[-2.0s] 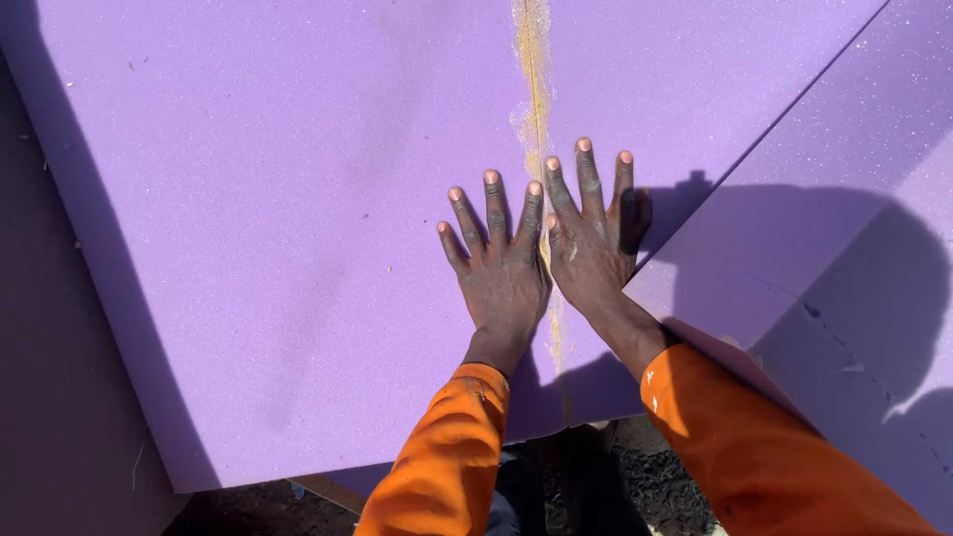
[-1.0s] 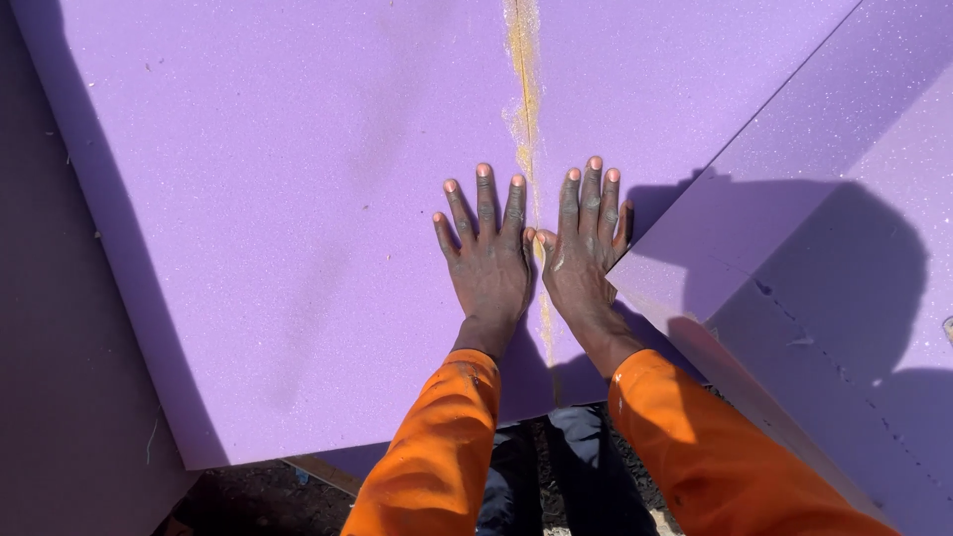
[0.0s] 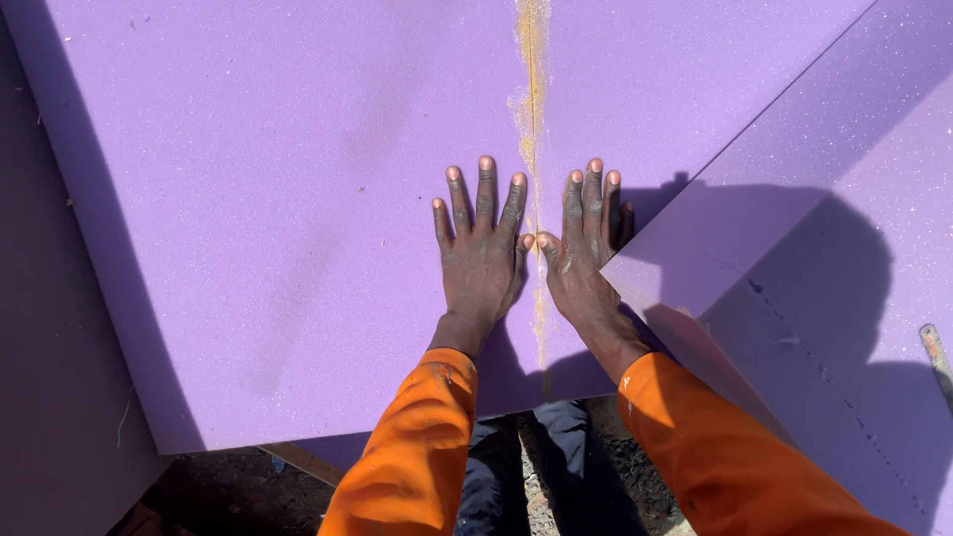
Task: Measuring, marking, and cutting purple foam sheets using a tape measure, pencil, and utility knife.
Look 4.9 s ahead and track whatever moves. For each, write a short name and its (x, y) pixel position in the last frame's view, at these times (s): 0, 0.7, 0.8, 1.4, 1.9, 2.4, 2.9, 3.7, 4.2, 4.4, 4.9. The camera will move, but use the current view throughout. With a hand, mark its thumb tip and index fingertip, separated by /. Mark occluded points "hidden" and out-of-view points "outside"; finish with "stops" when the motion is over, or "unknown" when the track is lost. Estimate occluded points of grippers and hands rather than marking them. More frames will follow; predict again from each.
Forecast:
left hand: (533, 231)/(522, 176) (539, 252)/(539, 198) (541, 251)/(538, 198) (519, 164)/(498, 105) (516, 149)/(504, 89) (513, 150)/(524, 103) (515, 146)/(503, 86) (526, 18)/outside outside (495, 9)/outside (516, 4)/outside
right hand: (535, 234)/(572, 175) (536, 235)/(547, 186) (533, 238)/(545, 186) (551, 177)/(583, 117) (546, 124)/(566, 66) (540, 131)/(543, 68) (550, 97)/(594, 43) (544, 88)/(550, 4) (540, 44)/outside (543, 68)/outside (537, 40)/outside

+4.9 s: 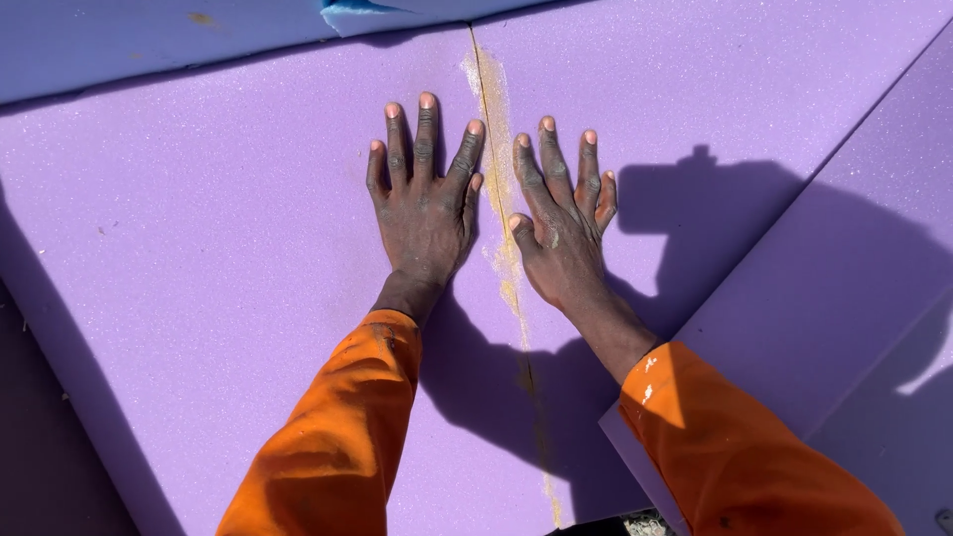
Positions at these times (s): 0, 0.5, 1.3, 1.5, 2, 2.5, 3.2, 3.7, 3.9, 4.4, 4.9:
left hand: (480, 177)/(480, 122) (482, 176)/(476, 119) (485, 172)/(481, 120) (484, 181)/(475, 120) (480, 176)/(459, 112) (475, 111)/(448, 39) (470, 109)/(464, 64) (474, 127)/(470, 69) (483, 238)/(480, 182) (488, 264)/(488, 215) (489, 264)/(502, 215)
right hand: (504, 219)/(523, 144) (521, 225)/(504, 148) (476, 225)/(509, 145) (491, 173)/(539, 99) (474, 109)/(481, 46) (472, 121)/(505, 25) (484, 108)/(479, 41) (500, 116)/(490, 49) (504, 205)/(513, 140) (495, 292)/(505, 244) (505, 296)/(518, 247)

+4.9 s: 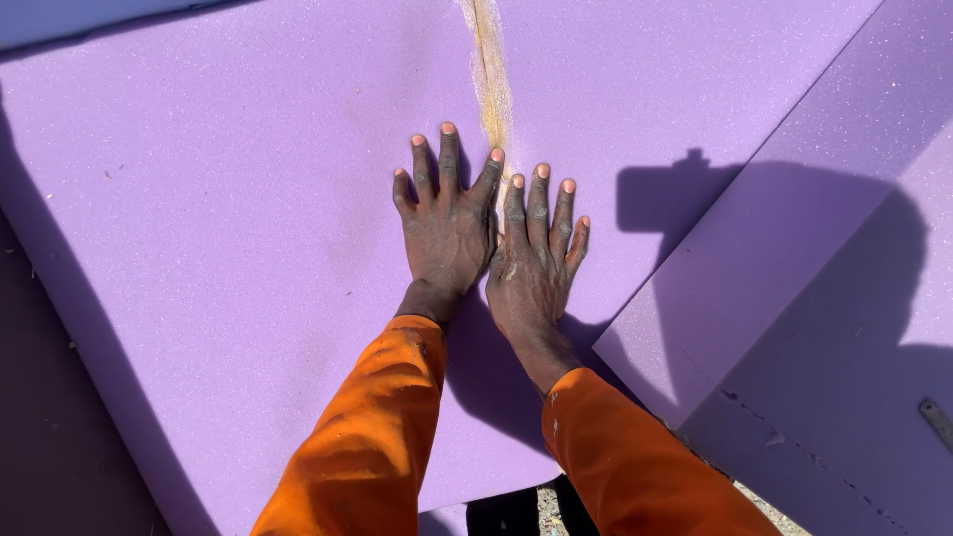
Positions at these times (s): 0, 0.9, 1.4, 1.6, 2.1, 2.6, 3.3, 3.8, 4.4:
thick purple foam block: (819, 313) (819, 313) (819, 313) (819, 313) (819, 313) (819, 313) (819, 313) (819, 313) outside
thin metal cutting blade: (938, 426) (938, 426) (938, 426) (938, 426) (938, 426) (938, 426) (784, 289) outside (946, 405)
left hand: (489, 204)/(501, 151) (489, 200)/(486, 144) (495, 207)/(499, 157) (494, 213)/(496, 158) (501, 327)/(503, 280) (606, 525)/(610, 462) outside/(821, 455) outside outside/(872, 271)
right hand: (505, 235)/(517, 180) (509, 279)/(532, 210) (509, 207)/(503, 150) (512, 213)/(529, 154) (498, 344)/(528, 279) outside outside outside outside

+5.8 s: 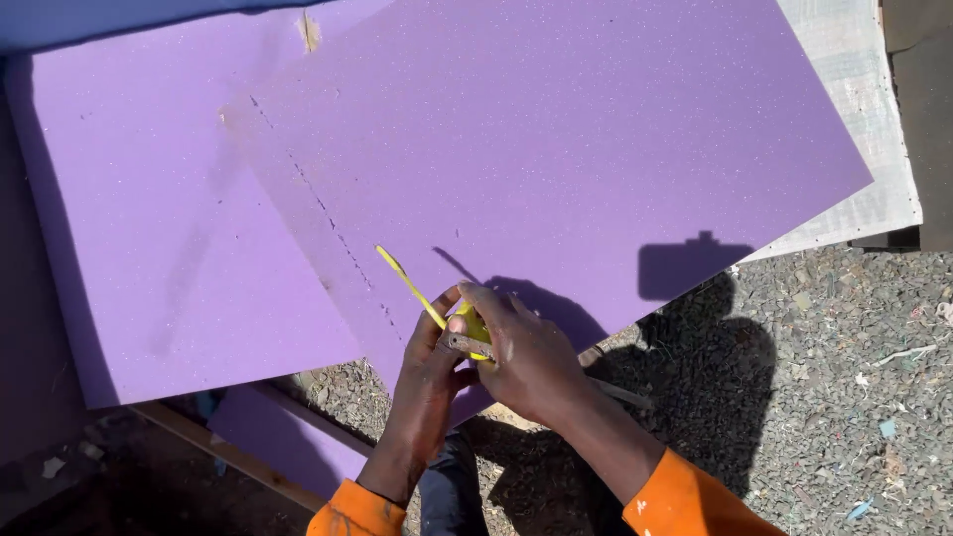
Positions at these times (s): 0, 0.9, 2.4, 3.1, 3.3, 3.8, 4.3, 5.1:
thin metal cutting blade: (543, 372) (404, 394) (353, 176) (337, 174) (330, 172) (319, 184) (335, 159) (407, 259)
yellow tape measure: (475, 331) (336, 411) (234, 270) (254, 277) (260, 279) (273, 284) stops
left hand: (462, 325)/(475, 291) (346, 374)/(383, 371) (250, 281)/(212, 258) (247, 135)/(223, 103) (233, 117)/(250, 107) (237, 148)/(250, 135) (246, 145)/(215, 100) (235, 154)/(221, 116)
right hand: (487, 367)/(465, 289) (330, 232)/(283, 259) (347, 240)/(363, 258) (293, 207)/(300, 226) (293, 219)/(305, 236) (282, 231)/(296, 249) (322, 214)/(327, 232) (381, 300)/(388, 315)

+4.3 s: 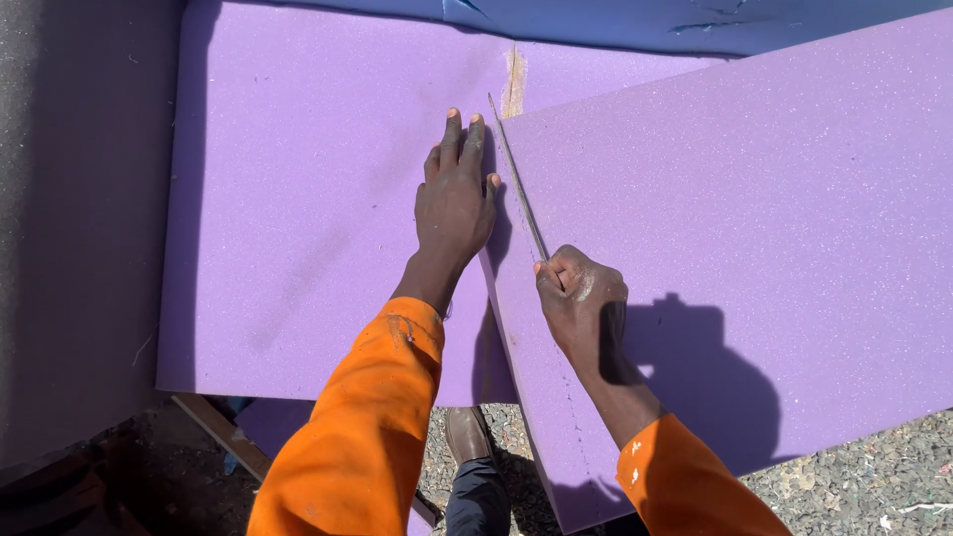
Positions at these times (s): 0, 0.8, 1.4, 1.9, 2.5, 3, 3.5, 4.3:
thick purple foam block: (730, 268) (730, 268) (730, 268) (730, 268) (730, 268) (730, 268) (730, 268) (787, 296)
thin metal cutting blade: (524, 201) (545, 312) (553, 332) (585, 468) outside (586, 534) outside hidden
left hand: (492, 179)/(474, 125) (478, 185)/(463, 139) (545, 333)/(532, 275) (562, 403)/(561, 354) (571, 439)/(564, 385) outside/(548, 432) (606, 522)/(594, 476) outside
right hand: (544, 269)/(547, 290) (559, 366)/(569, 386) (559, 366)/(573, 386) (593, 509)/(609, 526) outside outside outside outside

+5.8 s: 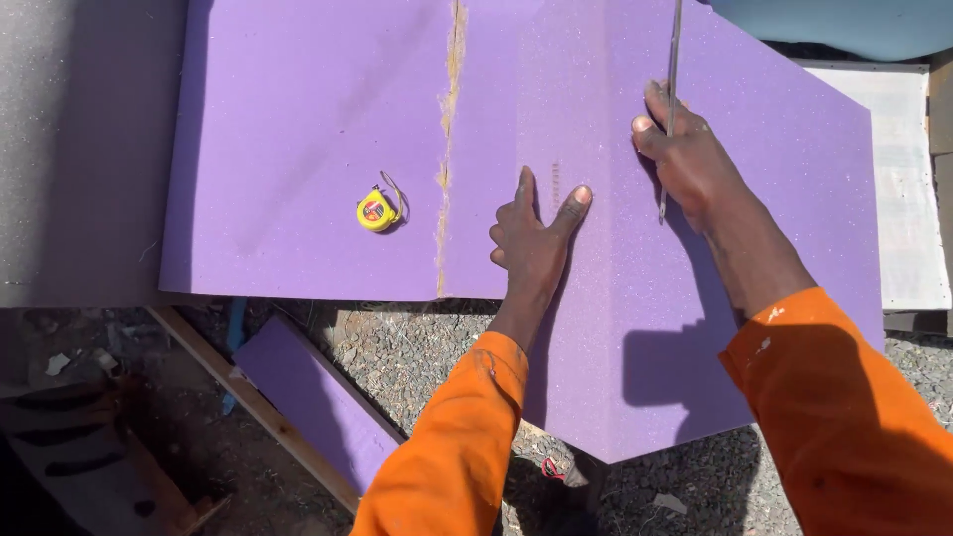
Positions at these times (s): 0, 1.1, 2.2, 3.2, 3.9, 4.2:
thin metal cutting blade: (672, 97) (572, 190) (562, 236) (507, 112) (502, 91) (511, 88)
yellow tape measure: (377, 211) (380, 204) (482, 177) (473, 117) (450, 96) (455, 98)
left hand: (579, 191)/(521, 176) (396, 219)/(363, 178) (496, 175)/(507, 168) (479, 113)/(485, 128) (457, 89)/(467, 105) (459, 90)/(465, 103)
right hand: (634, 122)/(649, 86) (552, 226)/(578, 198) (556, 208)/(530, 208) (507, 123)/(510, 134) (499, 99)/(503, 96) (509, 100)/(511, 101)

